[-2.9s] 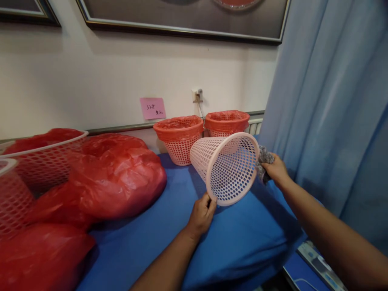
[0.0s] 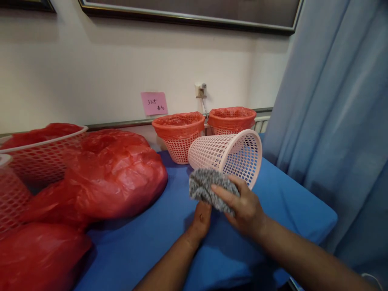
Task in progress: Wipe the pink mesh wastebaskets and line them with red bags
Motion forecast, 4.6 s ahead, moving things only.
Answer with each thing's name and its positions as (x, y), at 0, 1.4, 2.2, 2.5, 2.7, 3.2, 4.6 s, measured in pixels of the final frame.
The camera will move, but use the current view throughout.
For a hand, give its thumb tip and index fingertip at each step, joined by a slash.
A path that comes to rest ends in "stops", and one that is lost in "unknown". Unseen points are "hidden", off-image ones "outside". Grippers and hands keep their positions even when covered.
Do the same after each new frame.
pink mesh wastebasket: (227, 158) (224, 165) (226, 166) (224, 159) (217, 157) (196, 170) (204, 167)
gray cleaning cloth: (210, 188) (254, 166) (268, 199) (268, 204) (268, 207) (257, 204) (267, 218)
left hand: (214, 199)/(217, 205) (222, 200)/(223, 203) (218, 200)/(218, 210) (206, 187)/(206, 201) (189, 171)/(192, 185) (167, 155)/(173, 166) (46, 189)/(41, 193)
right hand: (225, 205)/(212, 189) (259, 171)/(256, 160) (271, 199)/(267, 190) unknown

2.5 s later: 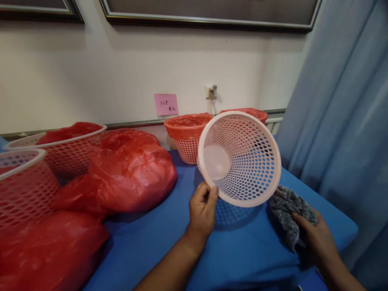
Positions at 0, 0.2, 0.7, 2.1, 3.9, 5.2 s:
pink mesh wastebasket: (236, 159) (231, 157) (211, 168) (217, 167) stops
gray cleaning cloth: (279, 208) (280, 211) (267, 209) (285, 217) stops
red plastic bag: hidden hidden hidden hidden (178, 239) (204, 235)
left hand: (217, 187)/(217, 200) (203, 170)/(204, 184) (182, 154)/(187, 164) (76, 180)/(71, 183) (101, 208)/(107, 219) (83, 206)/(81, 204)

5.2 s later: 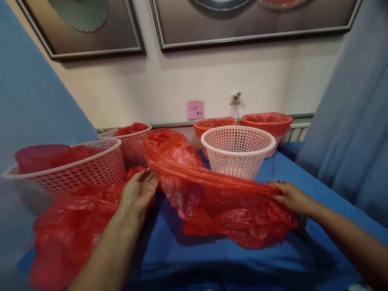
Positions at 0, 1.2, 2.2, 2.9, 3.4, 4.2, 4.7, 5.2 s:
red plastic bag: (224, 206) (212, 196) (233, 190) (240, 208) (237, 212) (246, 201) (216, 44) (234, 116)
left hand: (147, 171)/(146, 169) (165, 228)/(162, 220) (195, 196)/(189, 201) (191, 213)/(182, 200) (183, 168)/(181, 177) (183, 179)/(186, 184) outside/(103, 26) (225, 81)/(221, 96)
right hand: (266, 195)/(265, 199) (250, 203)/(252, 209) (252, 203)/(258, 178) (254, 200)/(251, 200) (264, 201)/(259, 202) (271, 195)/(260, 186) unknown

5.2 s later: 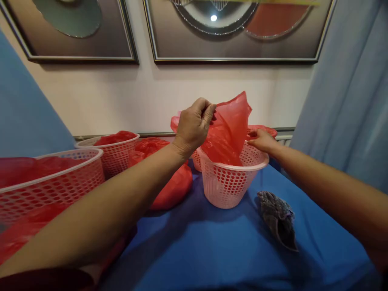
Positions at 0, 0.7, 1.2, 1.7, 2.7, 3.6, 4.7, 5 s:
red plastic bag: (226, 133) (237, 141) (231, 146) (235, 142) (229, 145) (230, 145) (249, 154) (239, 149)
left hand: (217, 102)/(213, 115) (234, 159)/(238, 143) (202, 148)/(206, 149) (216, 167)/(233, 152) (199, 166)/(204, 170) (199, 166)/(202, 164) (227, 145)/(244, 147) (211, 146)/(207, 148)

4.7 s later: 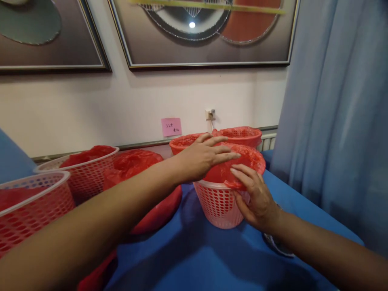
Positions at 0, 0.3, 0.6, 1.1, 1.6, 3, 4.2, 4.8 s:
red plastic bag: (235, 164) (224, 160) (221, 165) (223, 167) (222, 168) (228, 167) (222, 170) (221, 169)
left hand: (212, 156)/(230, 157) (195, 158)/(192, 161) (182, 187)/(185, 189) (187, 193)/(190, 193) (184, 191)/(187, 190) (217, 168)/(216, 155) (212, 206)/(217, 206) (183, 181)/(181, 170)
right hand: (240, 192)/(233, 172) (247, 186)/(240, 178) (254, 184)/(252, 186) (261, 185)/(260, 183) (260, 195)/(258, 195) (250, 173)/(249, 159) (258, 192)/(254, 194) (234, 189)/(221, 183)

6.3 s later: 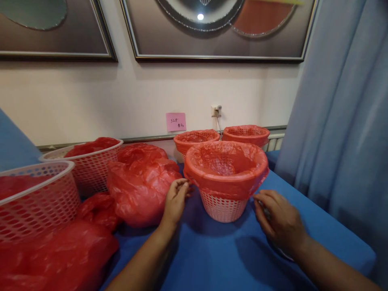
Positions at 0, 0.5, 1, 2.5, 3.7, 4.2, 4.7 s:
pink mesh wastebasket: (224, 189) (224, 189) (227, 185) (290, 170) (271, 176) stops
red plastic bag: (226, 168) (224, 166) (228, 166) (293, 152) (267, 153) stops
left hand: (190, 183)/(189, 183) (183, 173)/(181, 175) unknown
right hand: (256, 204)/(251, 197) (265, 178)/(266, 170) (259, 183)/(255, 165) (318, 164)/(317, 162) (218, 216)/(215, 213) (218, 226)/(214, 224) (217, 230)/(213, 231)

